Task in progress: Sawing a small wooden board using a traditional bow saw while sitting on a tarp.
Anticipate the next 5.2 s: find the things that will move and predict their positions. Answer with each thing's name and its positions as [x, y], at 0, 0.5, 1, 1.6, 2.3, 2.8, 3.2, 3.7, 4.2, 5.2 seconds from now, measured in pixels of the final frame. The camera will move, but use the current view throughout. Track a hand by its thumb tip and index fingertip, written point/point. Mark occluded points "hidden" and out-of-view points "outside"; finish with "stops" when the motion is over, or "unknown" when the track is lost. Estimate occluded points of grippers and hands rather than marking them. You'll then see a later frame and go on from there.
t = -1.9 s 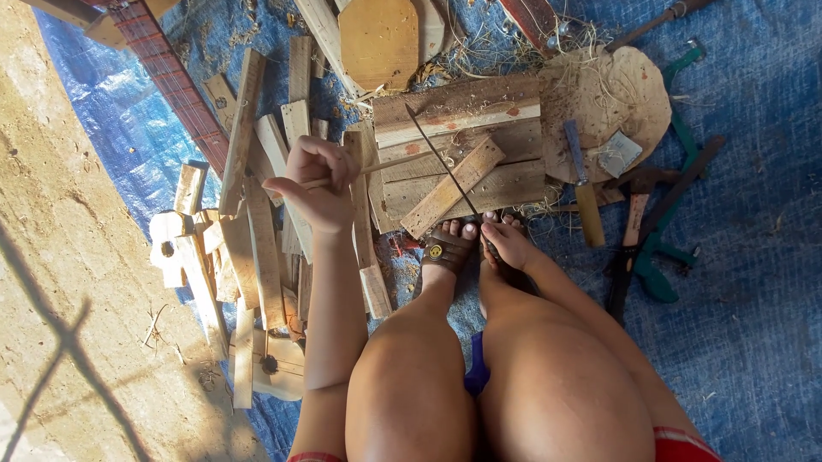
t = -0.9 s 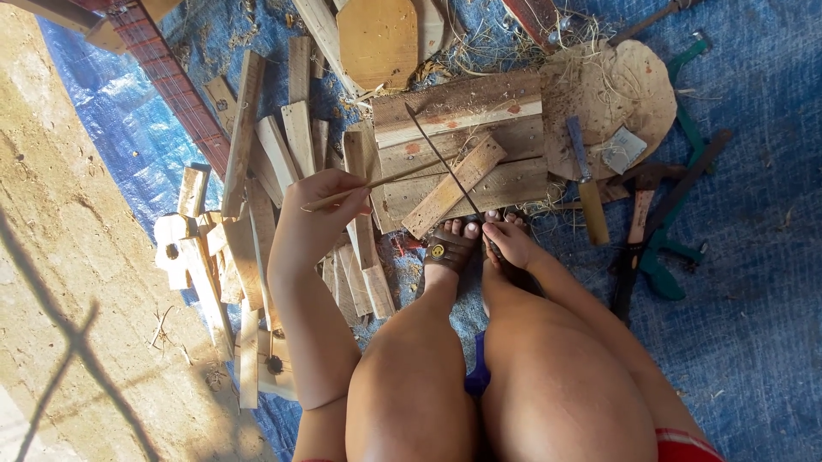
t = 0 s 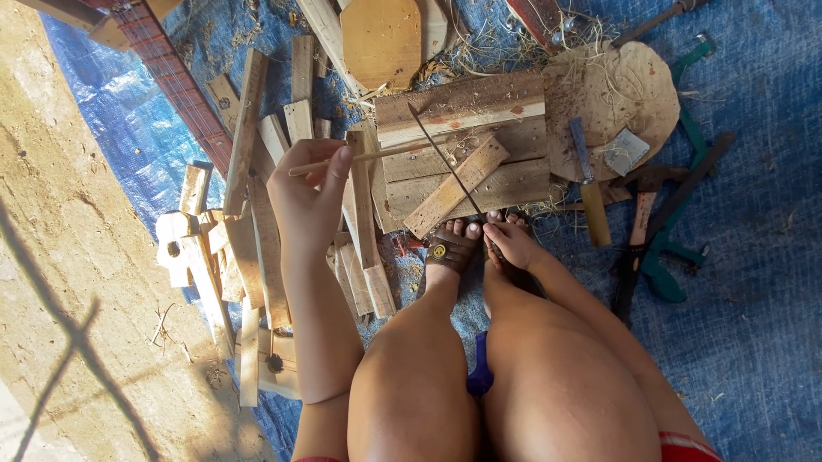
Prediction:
thin wooden stick: [380, 154] [376, 157] [378, 153] [374, 145] [378, 134] [377, 131] [379, 126] [375, 126] [371, 124] [357, 140]
curved sickle knife: [460, 182] [457, 182] [456, 182] [443, 185] [425, 185] [426, 186] [421, 186] [422, 186] [428, 175] [438, 181]
left hand: [344, 147]/[343, 149] [245, 181]/[305, 172] [296, 140]/[316, 129] [265, 149]/[325, 140] [285, 140]/[321, 103] [277, 135]/[329, 139] [316, 117]/[326, 124] [301, 113]/[309, 111] [315, 111]/[322, 111] [320, 119]/[325, 133]
right hand: [486, 224]/[489, 248] [484, 225]/[488, 248] [482, 224]/[485, 247] [473, 218]/[475, 245] [469, 221]/[477, 251] [468, 219]/[475, 247] [462, 220]/[470, 246] [462, 215]/[475, 250] stops

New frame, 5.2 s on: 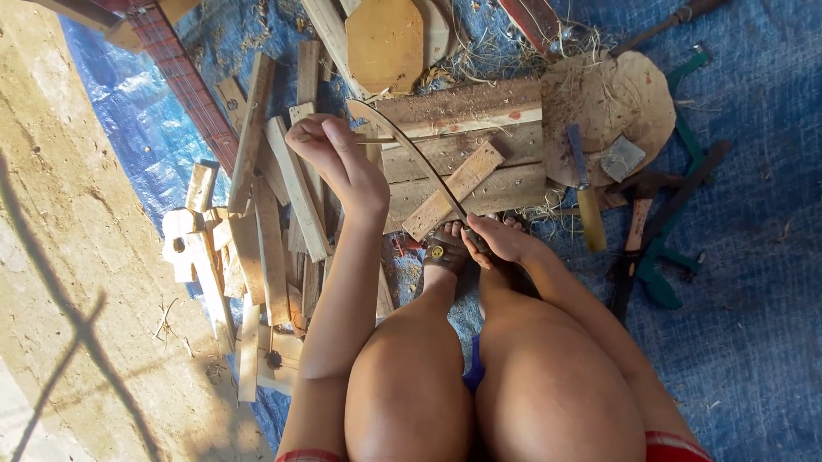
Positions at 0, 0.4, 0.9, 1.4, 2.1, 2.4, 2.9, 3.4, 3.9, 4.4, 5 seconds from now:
thin wooden stick: [360, 141] [352, 141] [361, 136] [359, 139] [375, 137] [347, 147] [352, 147] [347, 163] [360, 164] [382, 171] [386, 144]
curved sickle knife: [442, 185] [428, 186] [433, 182] [435, 185] [470, 187] [466, 183] [430, 190] [429, 191] [461, 182] [419, 198] [426, 191]
left hand: [324, 121]/[329, 134] [317, 126]/[327, 136] [336, 124]/[343, 139] [329, 126]/[337, 138] [323, 136]/[345, 145] [225, 174]/[274, 175] [257, 161]/[293, 166] [213, 184]/[256, 187] [225, 177]/[276, 195] [308, 158]/[307, 189] [370, 168]/[329, 186]
right hand: [467, 215]/[475, 253] [466, 218]/[479, 256] [468, 216]/[478, 258] [468, 217]/[477, 257] [490, 217]/[494, 255] [487, 219]/[491, 255] [470, 227]/[481, 256] [473, 224]/[484, 256] [490, 217]/[493, 247] [471, 235]/[484, 267] [472, 230]/[482, 262]

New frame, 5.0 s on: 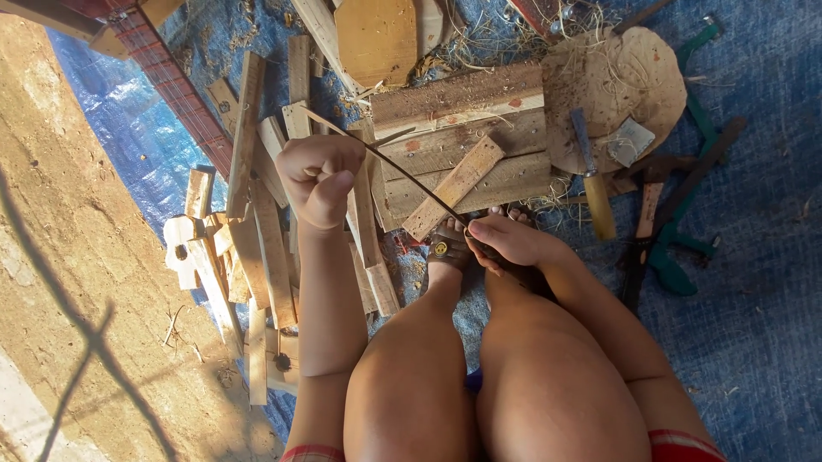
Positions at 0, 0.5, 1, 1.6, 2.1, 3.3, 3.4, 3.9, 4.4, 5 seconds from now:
thin wooden stick: [372, 145] [349, 136] [356, 152] [338, 157] [339, 158] [350, 150] [345, 153] [302, 176] [333, 171] [330, 164]
curved sickle knife: [421, 186] [426, 183] [414, 189] [416, 185] [423, 184] [424, 183] [431, 183] [448, 183] [428, 193] [413, 208]
left hand: [356, 173]/[315, 192] [262, 124]/[302, 169] [248, 163]/[290, 190] [248, 161]/[293, 187] [257, 154]/[305, 181] [260, 147]/[314, 175] [255, 146]/[306, 175] [143, 205]/[207, 225] [227, 183]/[276, 208] [213, 194]/[274, 198]
right hand: [470, 225]/[482, 258] [468, 219]/[480, 252] [460, 215]/[479, 253] [458, 215]/[473, 249] [461, 224]/[476, 258] [466, 225]/[478, 258] [468, 222]/[479, 256] [475, 216]/[485, 247] [470, 231]/[484, 260] [470, 243]/[483, 268]

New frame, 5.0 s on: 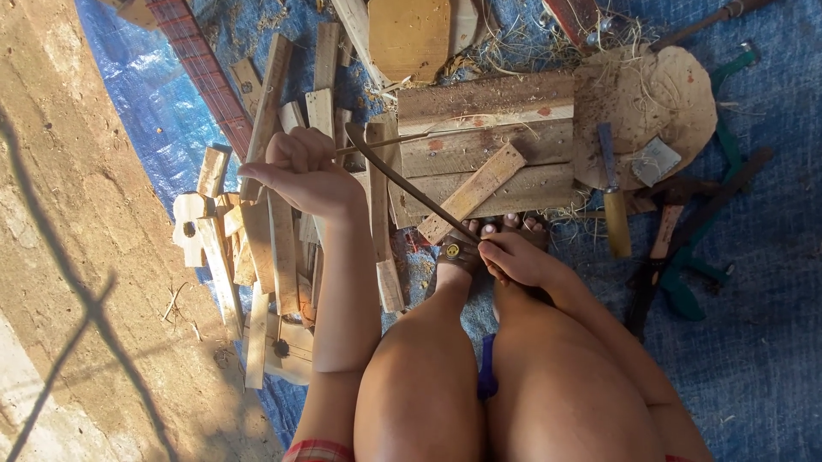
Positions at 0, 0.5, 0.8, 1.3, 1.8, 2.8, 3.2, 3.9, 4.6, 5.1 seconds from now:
thin wooden stick: [360, 148] [353, 150] [357, 148] [362, 145] [360, 148] [356, 150] [358, 147] [354, 143] [374, 137] [378, 141]
curved sickle knife: [428, 203] [455, 185] [435, 190] [437, 189] [444, 187] [431, 196] [442, 186] [454, 180] [462, 179] [471, 178]
left hand: [241, 165]/[300, 176] [252, 157]/[310, 170] [263, 160]/[321, 167] [268, 150]/[327, 159] [278, 151]/[337, 163] [255, 165]/[298, 158] [265, 145]/[301, 161] [280, 120]/[323, 154] [320, 99]/[361, 131] [315, 101]/[360, 129]
right hand: [481, 243]/[492, 268] [489, 229]/[500, 266] [479, 235]/[493, 272] [477, 232]/[491, 269] [486, 232]/[496, 270] [484, 240]/[490, 267] [488, 233]/[496, 269] [491, 226]/[499, 265] [499, 230]/[506, 267] [503, 226]/[504, 256]

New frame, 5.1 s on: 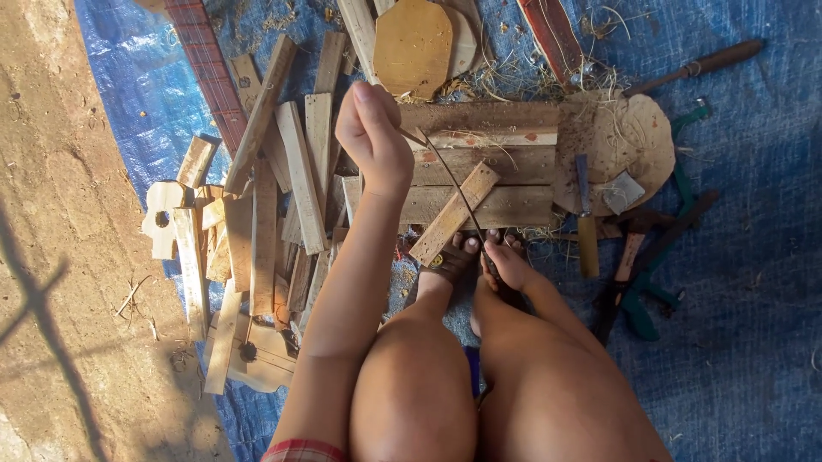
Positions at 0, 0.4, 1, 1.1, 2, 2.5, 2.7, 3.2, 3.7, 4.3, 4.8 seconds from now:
thin wooden stick: [405, 133] [347, 146] [368, 151] [392, 155] [380, 138] [391, 145] [371, 136] [374, 137] [373, 139] [381, 140] [382, 139]
curved sickle knife: [461, 194] [460, 195] [447, 201] [444, 195] [444, 191] [433, 196] [444, 186] [441, 188] [435, 194] [456, 191] [452, 186]
left hand: [354, 89]/[387, 122] [221, 125]/[279, 154] [319, 138]/[337, 140] [340, 141]/[358, 139] [299, 117]/[320, 112] [324, 132]/[351, 133] [313, 128]/[332, 127] [324, 127]/[347, 128] [314, 127]/[338, 130] [330, 124]/[353, 127] [327, 125]/[350, 129]
right hand: [488, 241]/[487, 269] [485, 243]/[487, 275] [479, 245]/[479, 270] [477, 244]/[476, 268] [476, 229]/[482, 264] [468, 231]/[474, 264] [473, 226]/[478, 262] [477, 234]/[484, 270] [476, 235]/[483, 270] [486, 230]/[493, 265] [479, 233]/[483, 267]

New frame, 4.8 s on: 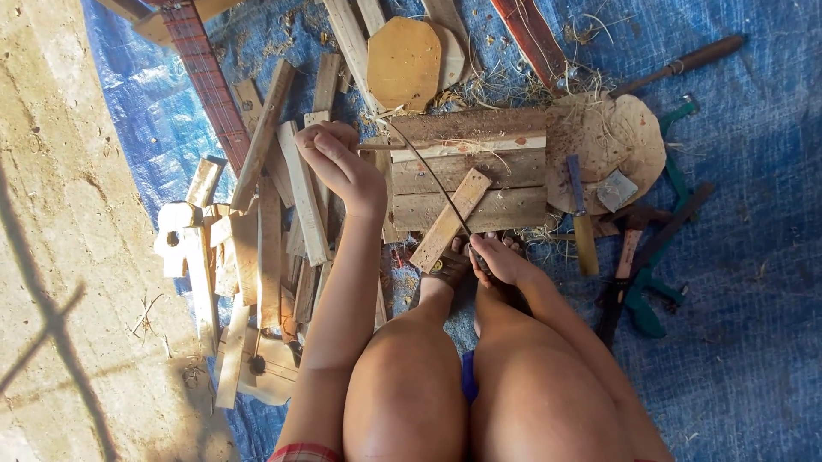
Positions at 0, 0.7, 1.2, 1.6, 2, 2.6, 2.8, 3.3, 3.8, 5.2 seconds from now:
thin wooden stick: [366, 146] [365, 144] [364, 151] [331, 166] [352, 168] [353, 168] [358, 169] [354, 167] [361, 166] [354, 167]
curved sickle knife: [446, 194] [446, 193] [457, 202] [462, 200] [452, 202] [434, 213] [442, 208] [431, 210] [435, 205] [522, 193]
left hand: [313, 136]/[336, 139] [311, 132]/[334, 136] [302, 138]/[328, 143] [212, 179]/[242, 171] [240, 181]/[289, 187] [269, 161]/[308, 187] [275, 157]/[312, 185] [293, 143]/[310, 178] [314, 147]/[319, 179] [249, 185]/[271, 182]
right hand: [474, 237]/[480, 271] [476, 236]/[481, 270] [482, 240]/[486, 272] [484, 238]/[490, 272] [481, 243]/[486, 275] [477, 257]/[489, 292] [476, 249]/[486, 288] [475, 252]/[487, 287] [474, 249]/[486, 286] [540, 231]/[539, 254]

